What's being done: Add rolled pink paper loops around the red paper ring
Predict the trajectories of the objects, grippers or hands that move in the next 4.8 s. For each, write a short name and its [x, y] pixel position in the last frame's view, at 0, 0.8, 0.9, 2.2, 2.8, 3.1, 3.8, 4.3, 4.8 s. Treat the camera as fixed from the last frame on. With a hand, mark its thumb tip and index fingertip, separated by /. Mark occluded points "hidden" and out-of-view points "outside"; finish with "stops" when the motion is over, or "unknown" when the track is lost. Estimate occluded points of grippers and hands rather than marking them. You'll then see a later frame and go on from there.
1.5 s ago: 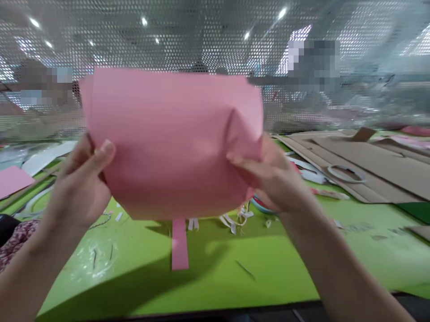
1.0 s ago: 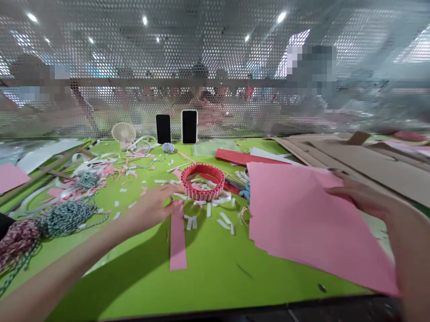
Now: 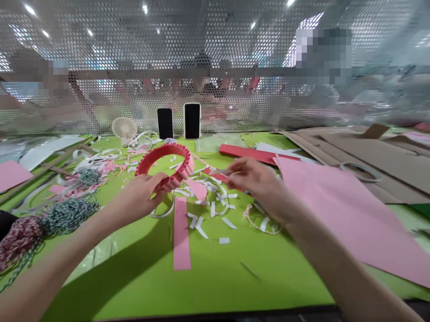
red paper ring with pink loops: [165, 168] [149, 186] stops
pink paper strip: [181, 233] [184, 209] [191, 209] [186, 225] [196, 248] [195, 248] [204, 247] [202, 248] [188, 254]
left hand: [166, 189]/[168, 186] [157, 209]/[159, 203] [174, 211]/[174, 198] [177, 201]/[172, 213] [186, 215]/[179, 230] [188, 216]/[181, 231] [191, 221]/[185, 234] [186, 219]/[181, 235] [183, 223]/[178, 233]
right hand: [228, 176]/[229, 174] [195, 220]/[184, 193] [194, 208]/[193, 173] [191, 206]/[190, 194] [187, 207]/[196, 210] [184, 211]/[195, 211] [185, 213]/[194, 212] [189, 214]/[191, 201] [186, 221]/[182, 202]

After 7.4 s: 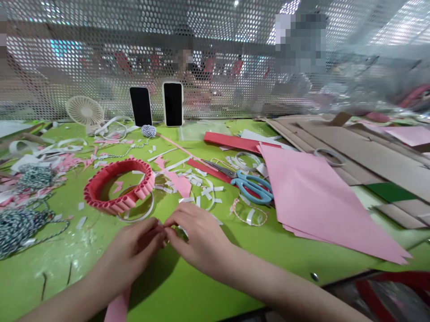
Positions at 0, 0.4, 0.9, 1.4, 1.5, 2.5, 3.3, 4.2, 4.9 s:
pink paper strip: [122, 300] [118, 304] [119, 305] [119, 301] [119, 298] [120, 264] [101, 295] [116, 266] [148, 223]
left hand: [164, 232]/[161, 243] [165, 231]/[162, 245] [164, 233]/[157, 248] [165, 232]/[158, 248] [166, 230]/[161, 246] [159, 209]/[155, 224] [166, 227]/[156, 237] [165, 225]/[156, 236] [152, 221]/[154, 205]
right hand: [168, 227]/[167, 230] [170, 227]/[166, 231] [170, 229]/[168, 234] [171, 229]/[169, 235] [171, 228]/[171, 233] [176, 215]/[169, 214] [154, 238]/[169, 234] [159, 221]/[148, 207] [175, 194]/[180, 193]

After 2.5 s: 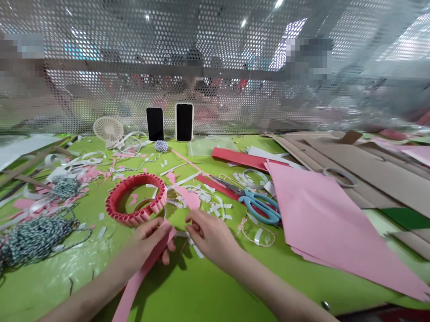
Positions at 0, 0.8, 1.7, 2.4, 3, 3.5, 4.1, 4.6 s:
pink paper strip: [142, 273] [128, 300] [141, 275] [165, 236] [175, 256] [176, 255] [173, 263] [169, 278]
left hand: [176, 223]/[172, 237] [183, 241]/[173, 250] [183, 240]/[173, 249] [171, 235]/[169, 219] [171, 240]/[159, 237] [172, 229]/[167, 235] [171, 234]/[174, 237] [176, 234]/[172, 241]
right hand: [189, 229]/[182, 227] [171, 251]/[184, 248] [177, 236]/[166, 221] [190, 210]/[194, 209] [189, 209]/[189, 213] [173, 233]/[175, 227] [166, 244]/[176, 237] [176, 239]/[175, 237]

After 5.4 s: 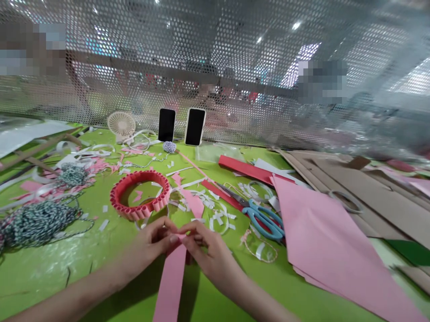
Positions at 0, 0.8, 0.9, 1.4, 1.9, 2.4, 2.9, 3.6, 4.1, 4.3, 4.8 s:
pink paper strip: [172, 281] [178, 274] [178, 278] [180, 279] [177, 274] [179, 268] [180, 259] [178, 251] [180, 244] [180, 241] [181, 237]
right hand: [181, 237]/[175, 237] [182, 236]/[181, 235] [181, 238]/[181, 235] [179, 239]/[184, 237] [179, 239]/[181, 236] [178, 237]/[181, 236] [181, 238]/[180, 236] [179, 236]/[182, 235] [179, 235]/[181, 236] [178, 237]/[182, 235] [176, 240]/[179, 238]

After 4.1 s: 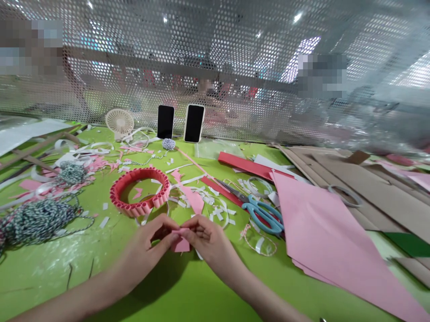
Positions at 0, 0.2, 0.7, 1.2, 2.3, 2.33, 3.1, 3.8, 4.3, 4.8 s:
red paper ring with pink loops: [140, 191] [140, 191] [140, 191] [140, 189] [184, 250] [185, 249] [179, 262] [160, 209] [159, 216] [162, 232]
pink paper strip: [181, 240] [180, 236] [182, 233] [190, 226] [199, 239] [200, 240] hidden hidden hidden hidden
left hand: [181, 230]/[180, 235] [181, 229]/[179, 234] [179, 231]/[179, 234] [156, 212]/[154, 193] [185, 237]/[181, 261] [186, 239]/[183, 262] [185, 257]/[178, 286] [179, 247]/[176, 229] [169, 248]/[173, 239] [154, 212]/[156, 184]
right hand: [179, 230]/[181, 232] [179, 232]/[183, 231] [176, 236]/[179, 234] [186, 228]/[182, 229] [207, 255]/[199, 229] [207, 254]/[200, 227] [188, 279]/[175, 247] [207, 225]/[215, 202] [176, 236]/[178, 207] [181, 233]/[188, 204]

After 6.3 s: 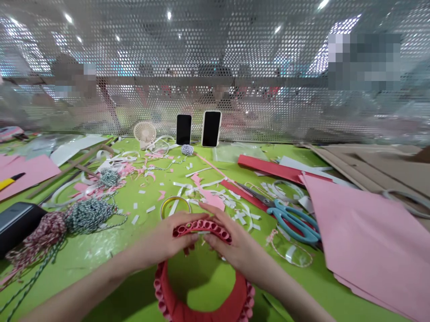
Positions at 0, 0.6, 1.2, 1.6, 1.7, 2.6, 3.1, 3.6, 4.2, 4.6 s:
red paper ring with pink loops: [204, 276] [207, 264] [211, 267] [213, 271] [213, 271] [213, 273] [209, 259] [211, 269] [212, 264] [213, 268]
left hand: [202, 234]/[210, 216] [197, 219]/[204, 205] [201, 226]/[204, 204] [202, 228]/[208, 208] [201, 227]/[207, 208] [198, 226]/[205, 212] [199, 224]/[201, 205] [197, 225]/[205, 211] [199, 224]/[203, 206] [196, 224]/[205, 212]
right hand: [205, 232]/[197, 204] [208, 222]/[198, 207] [212, 224]/[201, 206] [211, 223]/[197, 218] [211, 224]/[196, 217] [209, 226]/[192, 218] [212, 221]/[201, 203] [210, 224]/[194, 215] [214, 219]/[201, 203] [212, 222]/[199, 212]

